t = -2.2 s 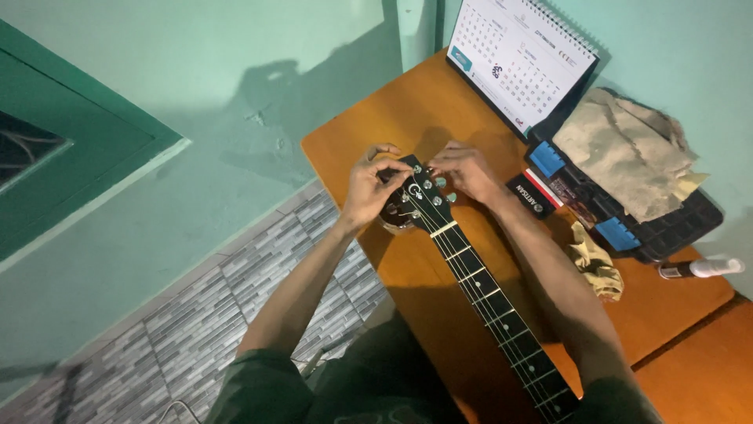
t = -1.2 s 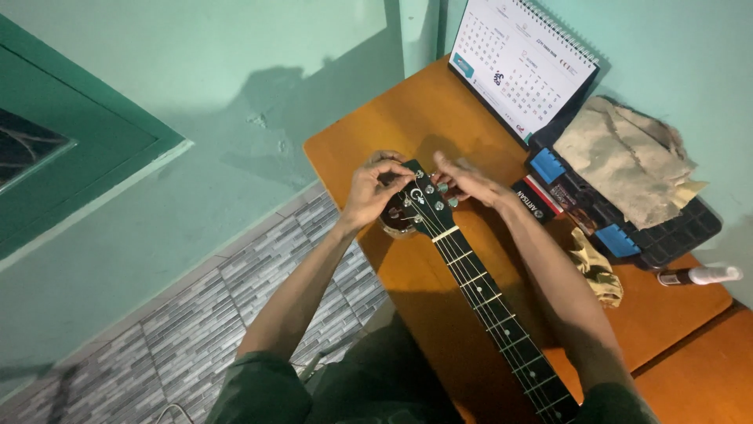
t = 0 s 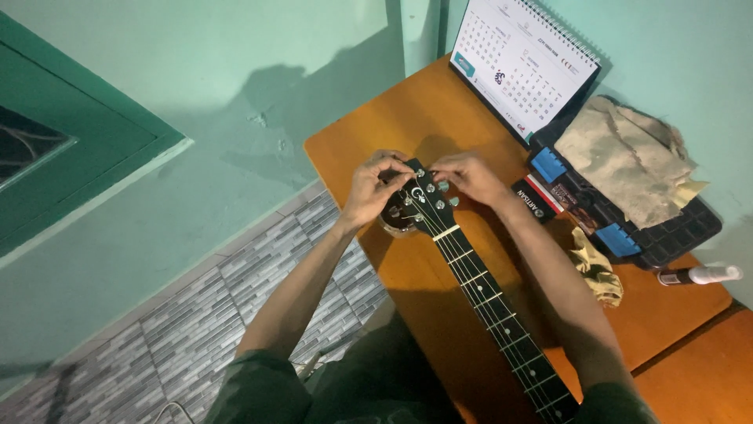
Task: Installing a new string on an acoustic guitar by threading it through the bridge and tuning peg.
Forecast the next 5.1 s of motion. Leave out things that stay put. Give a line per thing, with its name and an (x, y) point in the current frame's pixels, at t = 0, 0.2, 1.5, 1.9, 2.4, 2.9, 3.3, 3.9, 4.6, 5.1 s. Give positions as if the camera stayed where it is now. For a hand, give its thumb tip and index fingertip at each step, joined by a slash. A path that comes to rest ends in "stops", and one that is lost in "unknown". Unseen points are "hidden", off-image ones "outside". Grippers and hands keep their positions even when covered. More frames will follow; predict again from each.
right hand: (438, 179)/(428, 171) (432, 163)/(433, 180) (448, 182)/(431, 175) (436, 171)/(434, 179) (440, 176)/(425, 175) (434, 173)/(436, 180) (444, 177)/(431, 172) (445, 176)/(428, 173) (440, 180)/(429, 176) (434, 164)/(441, 188)

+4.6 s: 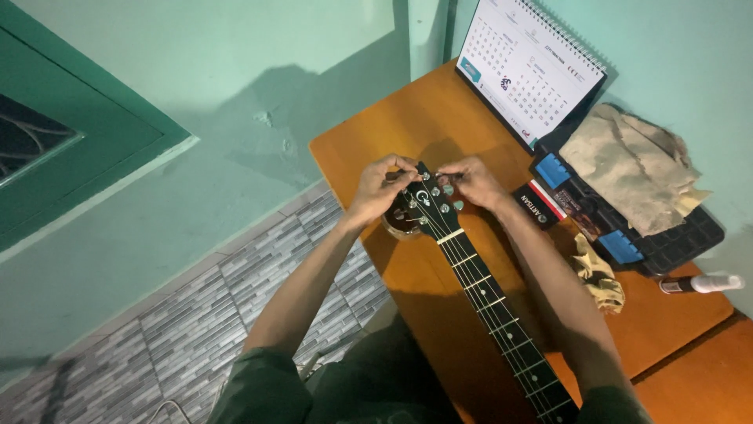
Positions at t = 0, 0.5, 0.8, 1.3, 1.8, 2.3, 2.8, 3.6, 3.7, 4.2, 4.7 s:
right hand: (443, 183)/(432, 179) (438, 168)/(444, 192) (438, 181)/(436, 183) (434, 171)/(436, 188) (442, 180)/(430, 176) (436, 183)/(434, 180) (437, 171)/(438, 177) (437, 184)/(439, 178) (438, 182)/(439, 180) (435, 180)/(439, 185) (445, 169)/(444, 183)

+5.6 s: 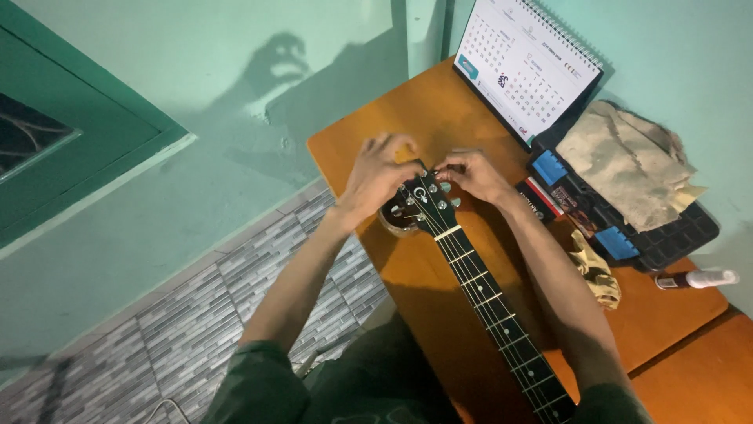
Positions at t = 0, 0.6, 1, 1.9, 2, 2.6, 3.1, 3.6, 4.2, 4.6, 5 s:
left hand: (413, 173)/(421, 172) (419, 186)/(410, 185) (418, 183)/(418, 177) (422, 183)/(421, 182) (423, 183)/(421, 183) (421, 183)/(423, 180) (421, 190)/(422, 188) (416, 179)/(403, 159) (429, 185)/(416, 164) stops
right hand: (436, 181)/(432, 175) (437, 180)/(433, 174) (434, 174)/(437, 188) (435, 175)/(438, 182) (431, 177)/(433, 178) (437, 168)/(436, 180) (436, 176)/(431, 169) (428, 164)/(435, 183) (437, 154)/(435, 182) (439, 181)/(430, 176) (431, 167)/(435, 186)

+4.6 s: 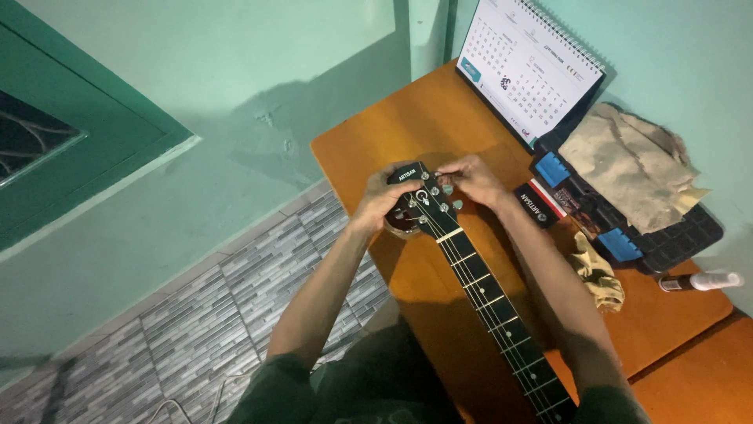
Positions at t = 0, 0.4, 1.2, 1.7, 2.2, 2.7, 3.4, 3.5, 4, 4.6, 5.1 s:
right hand: (441, 182)/(433, 178) (434, 169)/(437, 188) (444, 168)/(439, 175) (446, 176)/(434, 175) (433, 174)/(439, 188) (442, 180)/(437, 175) (422, 177)/(427, 180) (422, 178)/(427, 180) (436, 166)/(432, 174) (435, 176)/(439, 182) (438, 163)/(445, 186)

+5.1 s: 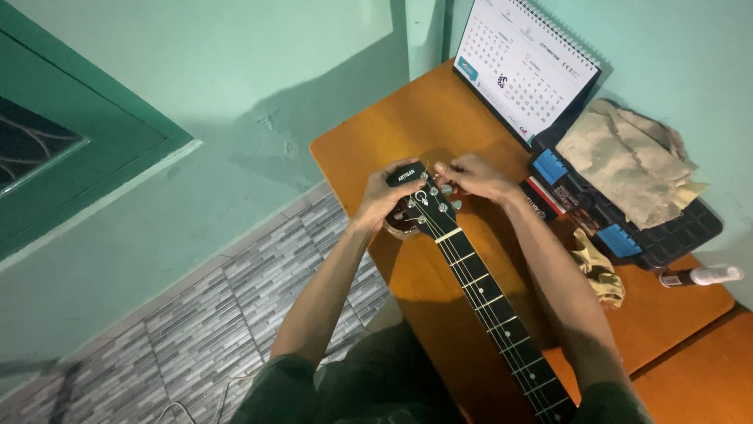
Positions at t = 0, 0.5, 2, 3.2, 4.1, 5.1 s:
right hand: (436, 162)/(443, 185) (437, 186)/(436, 177) (440, 182)/(435, 179) (453, 180)/(432, 179) (440, 180)/(430, 166) (447, 173)/(440, 174)

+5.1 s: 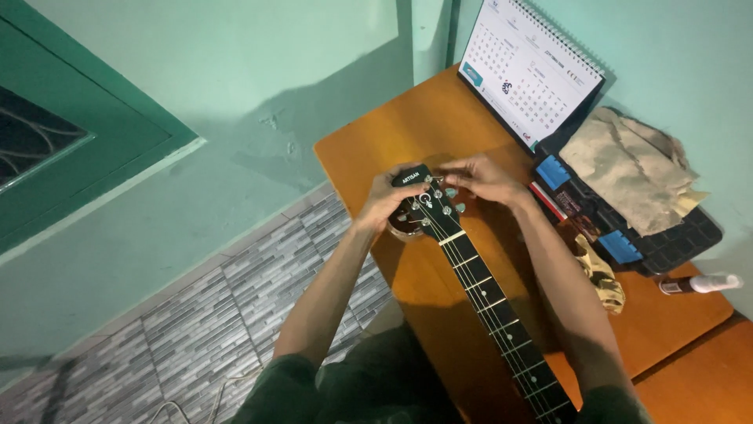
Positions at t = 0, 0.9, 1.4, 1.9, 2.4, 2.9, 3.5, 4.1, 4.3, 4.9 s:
right hand: (450, 178)/(443, 178) (445, 167)/(440, 176) (452, 185)/(438, 180) (444, 174)/(442, 181) (446, 185)/(440, 180) (435, 171)/(440, 189) (450, 178)/(440, 174) (453, 185)/(435, 177) (452, 180)/(440, 179) (442, 186)/(434, 182)

